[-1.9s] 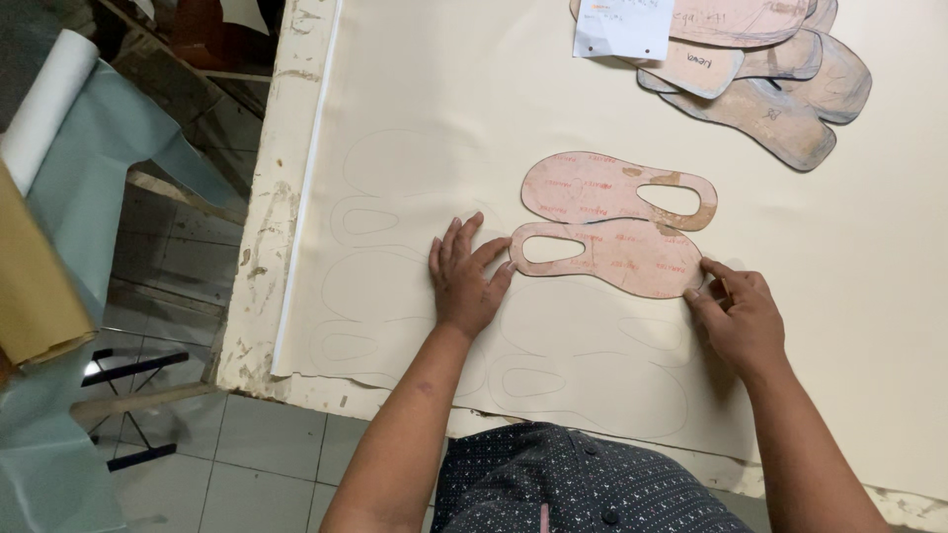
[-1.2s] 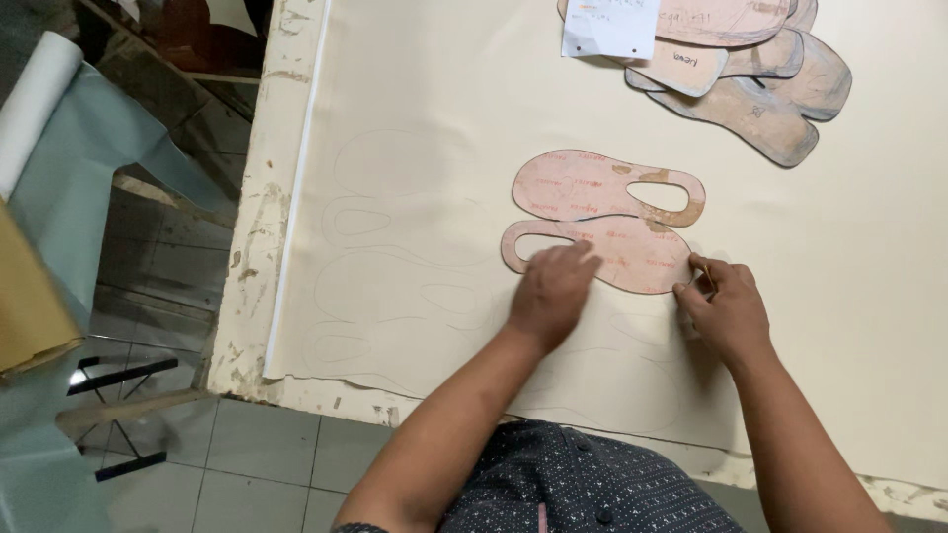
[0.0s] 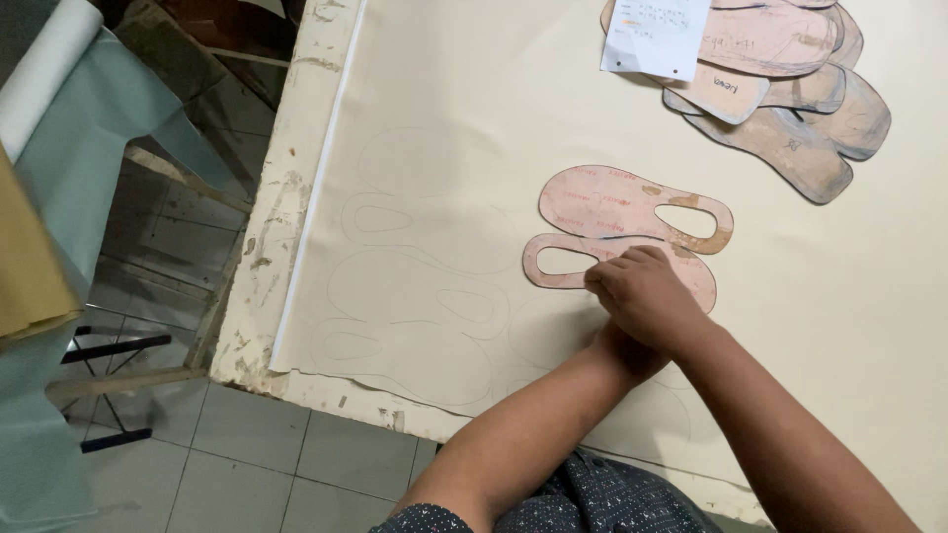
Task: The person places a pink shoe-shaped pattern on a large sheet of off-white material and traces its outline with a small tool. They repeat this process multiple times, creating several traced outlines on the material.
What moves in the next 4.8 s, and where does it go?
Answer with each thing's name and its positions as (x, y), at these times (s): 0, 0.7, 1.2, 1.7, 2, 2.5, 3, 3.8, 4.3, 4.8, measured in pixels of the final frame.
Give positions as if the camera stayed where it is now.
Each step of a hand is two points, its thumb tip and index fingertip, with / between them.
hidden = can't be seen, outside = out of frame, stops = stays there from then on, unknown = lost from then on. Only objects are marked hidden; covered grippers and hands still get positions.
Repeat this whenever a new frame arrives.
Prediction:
small thin tracing tool: (592, 281) (523, 252) (594, 233) (543, 182) (602, 156) (747, 214) (691, 236) (660, 299) (654, 301) (635, 234)
left hand: (682, 323)/(684, 285) (675, 323)/(675, 284) (662, 323)/(669, 302) (683, 312)/(693, 293) (655, 315)/(651, 301) (656, 314)/(655, 299) (657, 312)/(659, 294) (680, 254)/(657, 275) (671, 265)/(654, 263) (645, 302)/(658, 287)
right hand: (595, 288)/(593, 283) (533, 259)/(527, 253) (594, 232)/(596, 235) (543, 180)/(546, 181) (598, 161)/(599, 157) (750, 215)/(750, 211) (704, 244)/(704, 239) (660, 307)/(660, 301) (661, 300)/(648, 302) (640, 229)/(636, 228)

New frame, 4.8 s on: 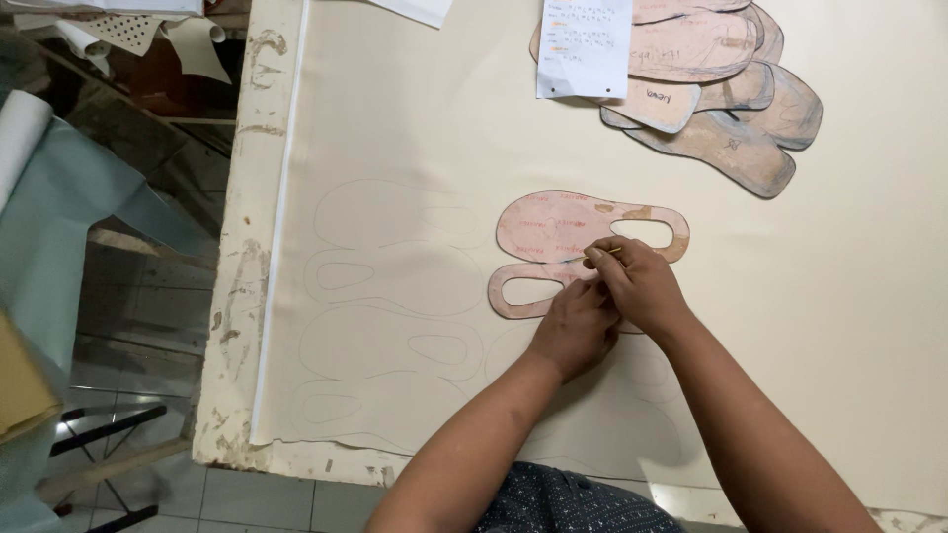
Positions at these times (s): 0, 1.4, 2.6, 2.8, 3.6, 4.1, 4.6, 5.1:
pink double shoe-shaped pattern: (588, 259) (588, 259) (588, 259) (588, 259) (588, 259) (588, 259) (593, 254) (819, 368)
small thin tracing tool: (591, 258) (691, 227) (635, 264) (583, 278) (502, 296) (558, 272) (699, 314) outside
left hand: (613, 323)/(622, 306) (623, 323)/(635, 260) (615, 335)/(616, 301) (623, 346)/(617, 311) (623, 332)/(616, 295) (622, 351)/(615, 307) (629, 360)/(618, 308) (682, 465)/(660, 414)
right hand: (594, 253)/(592, 251) (688, 228)/(691, 231) (638, 274)/(640, 268) (586, 287)/(586, 278) (502, 299)/(510, 303) (559, 271)/(562, 272) (677, 316)/(674, 316) outside

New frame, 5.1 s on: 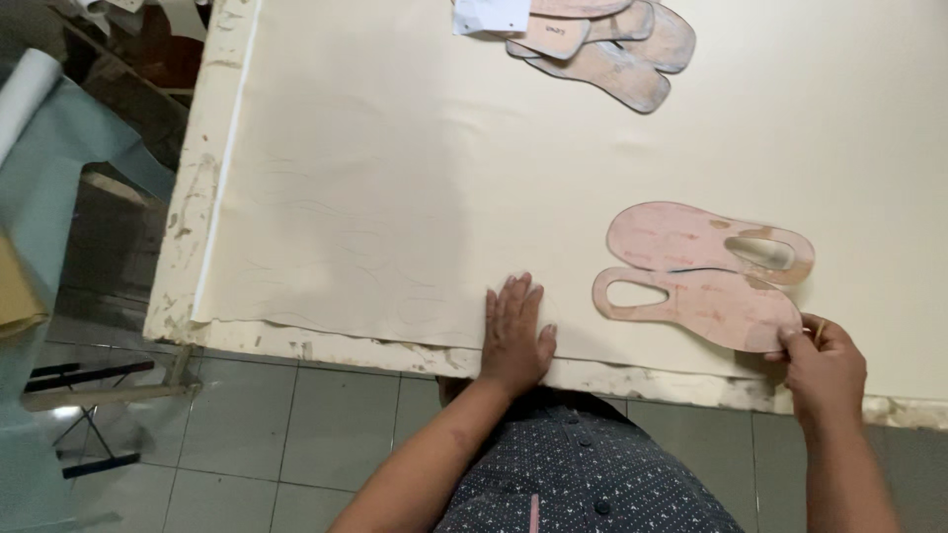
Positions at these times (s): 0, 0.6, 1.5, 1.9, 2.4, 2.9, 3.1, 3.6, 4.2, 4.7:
pink double shoe-shaped pattern: (704, 272) (664, 300) stops
small thin tracing tool: (813, 332) (778, 354) (769, 360) (771, 361) (768, 360) (768, 359) (767, 360) (766, 360) (767, 360) (753, 334)
left hand: (553, 330)/(538, 288) (569, 349)/(564, 324) (566, 347)/(561, 325) (565, 346)/(548, 322) (564, 345)/(545, 324) (564, 344)/(544, 323) (563, 343)/(544, 324) (563, 346)/(560, 319) (621, 353)/(632, 334) (691, 378)/(689, 348)
right hand: (788, 332)/(792, 323) (751, 353)/(763, 341) (742, 361)/(757, 337) (743, 363)/(758, 338) (743, 365)/(755, 341) (742, 363)/(755, 339) (741, 365)/(753, 340) (740, 366)/(754, 344) (739, 363)/(755, 341) (742, 340)/(744, 326)

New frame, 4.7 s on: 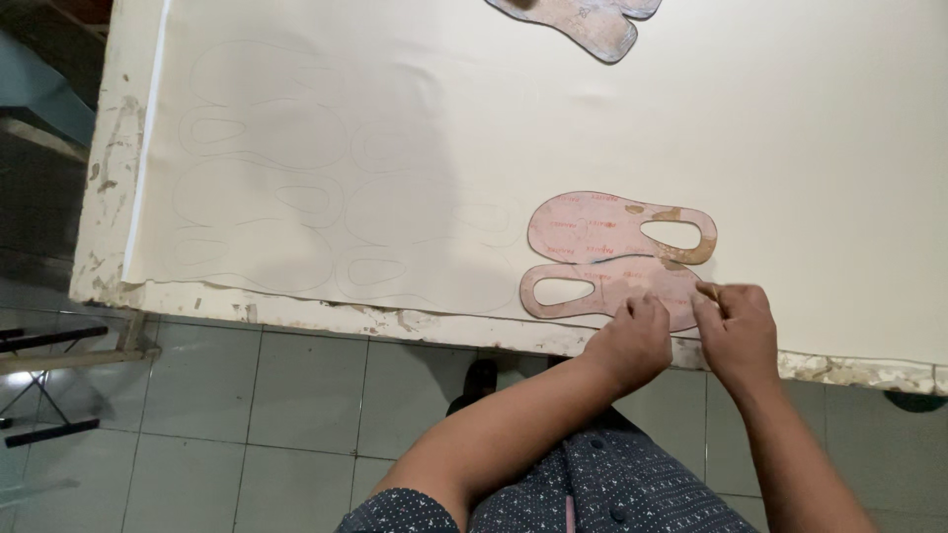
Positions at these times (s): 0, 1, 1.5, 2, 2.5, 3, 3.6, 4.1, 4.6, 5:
small thin tracing tool: (708, 292) (542, 311) (553, 267) (567, 253) (570, 190) (723, 212) (698, 265) (707, 335) (625, 320) (631, 333)
left hand: (647, 336)/(647, 307) (665, 331)/(658, 299) (673, 335)/(672, 313) (667, 334)/(683, 311) (648, 341)/(644, 323) (649, 342)/(644, 322) (652, 337)/(646, 322) (628, 309)/(656, 317) (631, 305)/(652, 305) (641, 317)/(655, 314)
right hand: (697, 298)/(700, 284) (550, 320)/(544, 318) (556, 273)/(556, 270) (566, 256)/(567, 256) (566, 190)/(567, 188) (723, 211)/(725, 210) (706, 269)/(702, 265) (704, 339)/(707, 336) (625, 325)/(625, 315) (644, 332)/(638, 333)

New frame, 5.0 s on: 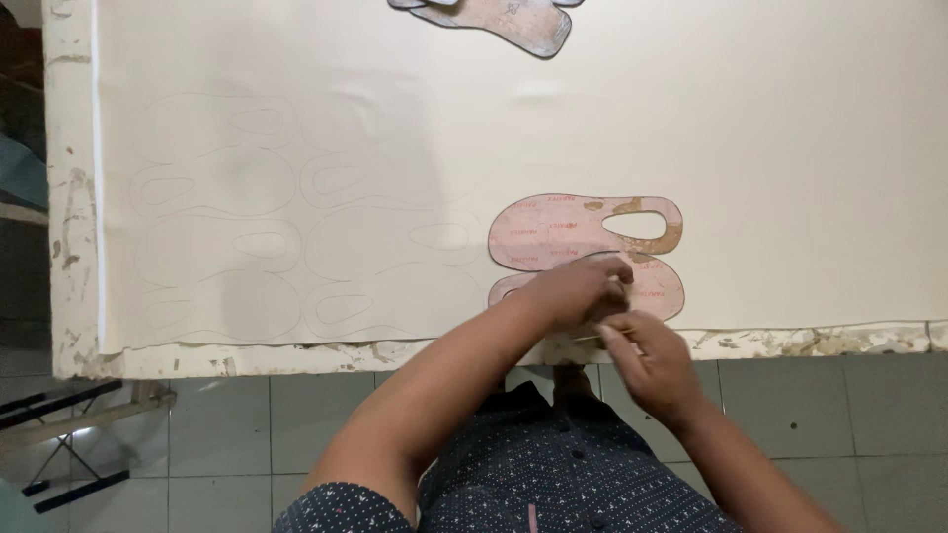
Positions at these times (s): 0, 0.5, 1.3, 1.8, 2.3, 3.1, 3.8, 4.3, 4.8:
small thin tracing tool: (597, 336) (589, 262) (680, 212) (686, 215) (624, 225) (688, 233) (661, 279) (574, 290) (529, 287)
left hand: (608, 316)/(623, 311) (605, 320)/(625, 314) (604, 302)/(634, 263) (609, 296)/(637, 261) (609, 298)/(637, 265) (602, 299)/(632, 263) (514, 334)/(508, 283) (513, 333)/(493, 272) (513, 332)/(494, 273)
right hand: (609, 334)/(604, 336) (593, 265)/(591, 259) (678, 211)/(677, 211) (683, 212)/(685, 214) (623, 220)/(625, 219) (690, 230)/(688, 232) (658, 283)/(660, 278) (574, 297)/(576, 287) (527, 292)/(528, 284)

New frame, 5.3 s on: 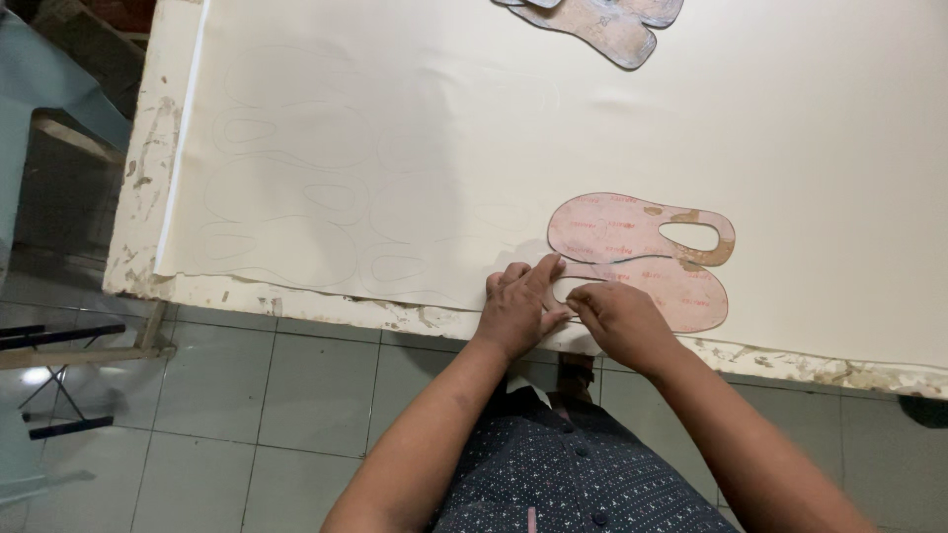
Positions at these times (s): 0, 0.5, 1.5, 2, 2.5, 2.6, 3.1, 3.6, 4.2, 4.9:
pink double shoe-shaped pattern: (638, 261) (638, 261) (626, 252) (667, 167) (648, 157) (643, 155) (636, 144) stops
small thin tracing tool: (572, 302) (626, 281) (731, 292) (778, 204) (758, 175) (755, 172) (747, 177) stops
left hand: (567, 318)/(556, 257) (568, 318)/(560, 261) (558, 313)/(555, 261) (556, 304)/(544, 248) (563, 201)/(546, 164) (563, 189)/(547, 152) (554, 178)/(531, 151) (554, 180)/(546, 158) stops
right hand: (575, 304)/(575, 301) (623, 285)/(625, 280) (739, 293)/(730, 282) (754, 200)/(747, 210) (732, 173)/(737, 170) (729, 170)/(737, 168) (717, 182)/(730, 168) stops

